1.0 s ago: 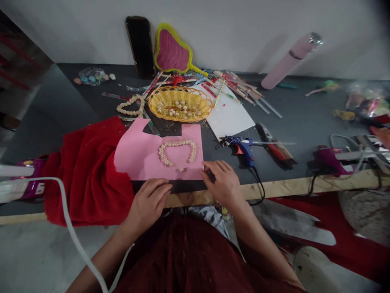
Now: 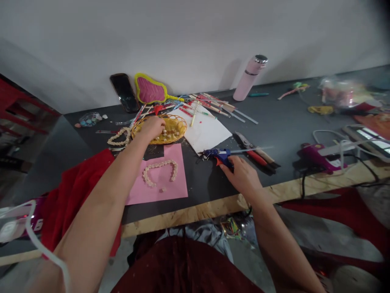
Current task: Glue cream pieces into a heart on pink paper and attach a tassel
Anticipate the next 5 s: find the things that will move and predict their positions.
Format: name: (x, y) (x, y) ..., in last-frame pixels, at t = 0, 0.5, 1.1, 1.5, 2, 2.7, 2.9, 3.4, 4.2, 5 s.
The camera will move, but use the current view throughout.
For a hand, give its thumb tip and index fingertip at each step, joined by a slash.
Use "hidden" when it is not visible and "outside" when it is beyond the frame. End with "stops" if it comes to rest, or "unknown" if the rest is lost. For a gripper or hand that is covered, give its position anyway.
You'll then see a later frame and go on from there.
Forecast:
blue hot glue gun: (222, 156) (224, 155) (237, 155) (225, 169) (224, 171) (221, 175) (222, 177) (223, 179) (219, 192) (216, 191)
small cream flower piece: hidden hidden (171, 132) (141, 126) (136, 107) (126, 166) (121, 172) (131, 179) (177, 184) (176, 185)
left hand: (164, 128)/(166, 127) (167, 130)/(167, 132) (170, 132)/(173, 130) (143, 126)/(143, 122) (139, 109)/(137, 107) (126, 168)/(128, 164) (122, 174)/(123, 171) (139, 185)/(139, 175) (179, 187)/(176, 180) (178, 188)/(176, 181)
right hand: (223, 164)/(227, 159) (225, 163)/(229, 159) (236, 166)/(235, 164) (222, 182)/(221, 172) (221, 185)/(220, 176) (218, 188)/(214, 181) (219, 190)/(216, 183) (221, 187)/(214, 183) (219, 204)/(212, 198) (216, 204)/(210, 199)

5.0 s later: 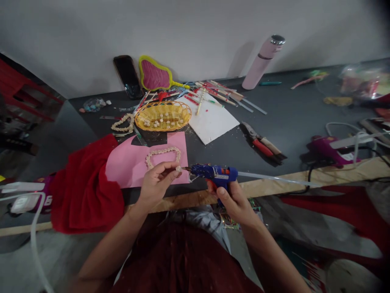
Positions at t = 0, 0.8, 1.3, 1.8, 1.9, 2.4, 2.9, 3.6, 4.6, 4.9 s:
blue hot glue gun: (219, 175) (217, 176) (235, 147) stops
small cream flower piece: (179, 168) (177, 169) (150, 168) (159, 173) (163, 173) (174, 167) (173, 167) (174, 167) (172, 166) (170, 166)
left hand: (181, 172)/(178, 166) (177, 170)/(175, 166) (149, 171)/(147, 166) (157, 176)/(158, 172) (163, 174)/(163, 171) (172, 169)/(171, 169) (172, 168)/(170, 169) (166, 175)/(166, 173) (165, 186)/(165, 174) (165, 186)/(165, 174)
right hand: (218, 188)/(212, 184) (218, 189)/(211, 183) (238, 149)/(234, 156) (228, 147)/(228, 148) (215, 153)/(213, 153) (195, 160)/(193, 158) (197, 160)/(194, 159) (193, 165)/(190, 165) (179, 171)/(173, 170) (178, 171)/(172, 171)

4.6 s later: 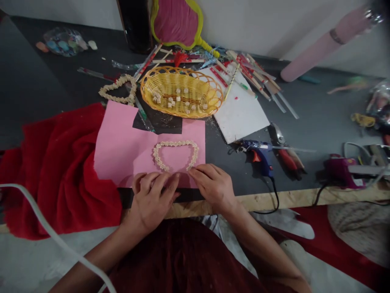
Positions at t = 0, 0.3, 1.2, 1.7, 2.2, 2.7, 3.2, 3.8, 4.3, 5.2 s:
left hand: (176, 191)/(179, 177) (176, 190)/(178, 176) (175, 190)/(178, 177) (176, 190)/(179, 176) (175, 190)/(179, 176) (175, 190)/(179, 177) (175, 190)/(179, 177) (175, 190)/(179, 177) (175, 190)/(178, 178) (165, 190)/(171, 182)
right hand: (196, 174)/(188, 172) (195, 175)/(186, 173) (193, 174)/(189, 172) (189, 171)/(193, 175) (190, 171)/(192, 173) (190, 172)/(192, 173) (191, 173)/(191, 172) (192, 173)/(187, 172) (190, 173)/(189, 172) (184, 181)/(181, 176)

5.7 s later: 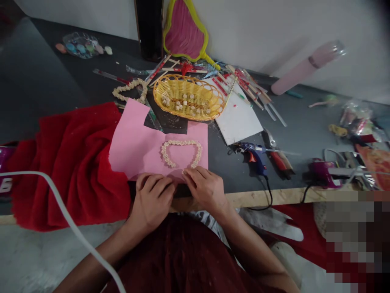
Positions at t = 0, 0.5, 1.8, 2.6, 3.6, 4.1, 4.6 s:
small cream flower piece: hidden hidden hidden hidden (220, 168) (225, 190) (231, 196)
left hand: (171, 189)/(177, 184) (172, 189)/(177, 186) (156, 179)/(163, 171) (154, 182)/(162, 175) (183, 175)/(184, 168) (191, 181)/(194, 174) (197, 179)/(198, 178)
right hand: (185, 175)/(184, 173) (186, 176)/(184, 173) (178, 93)/(172, 93) (171, 100)/(168, 100) (223, 173)/(219, 168) (227, 194)/(222, 189) (232, 199)/(228, 194)

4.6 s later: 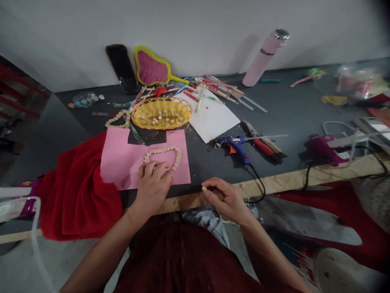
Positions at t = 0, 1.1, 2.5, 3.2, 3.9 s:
blue hot glue gun: (235, 145) (236, 147) (211, 182) stops
small cream flower piece: (204, 189) (183, 193) (172, 182) stops
left hand: (172, 178)/(175, 177) (183, 197)/(185, 192) (170, 184)/(170, 181) stops
right hand: (206, 191)/(202, 187) (238, 156)/(243, 147) (213, 195)/(207, 189) stops

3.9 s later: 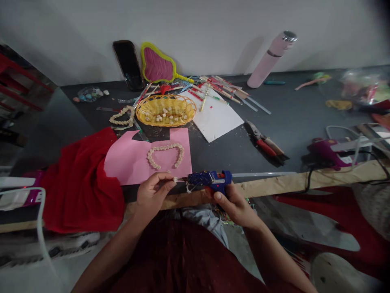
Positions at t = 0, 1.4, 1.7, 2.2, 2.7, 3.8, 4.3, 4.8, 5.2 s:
blue hot glue gun: (214, 181) (237, 128) stops
small cream flower piece: (175, 179) (159, 173) (161, 173) (160, 175) (159, 175) (161, 170) stops
left hand: (173, 181)/(172, 178) (157, 176)/(158, 173) (157, 177)/(159, 175) (159, 180)/(160, 178) (152, 193)/(157, 187) stops
right hand: (217, 193)/(211, 186) (228, 144)/(227, 140) (195, 169)/(189, 168) (180, 181)/(176, 177) (159, 180)/(164, 177) (161, 171)/(165, 171) stops

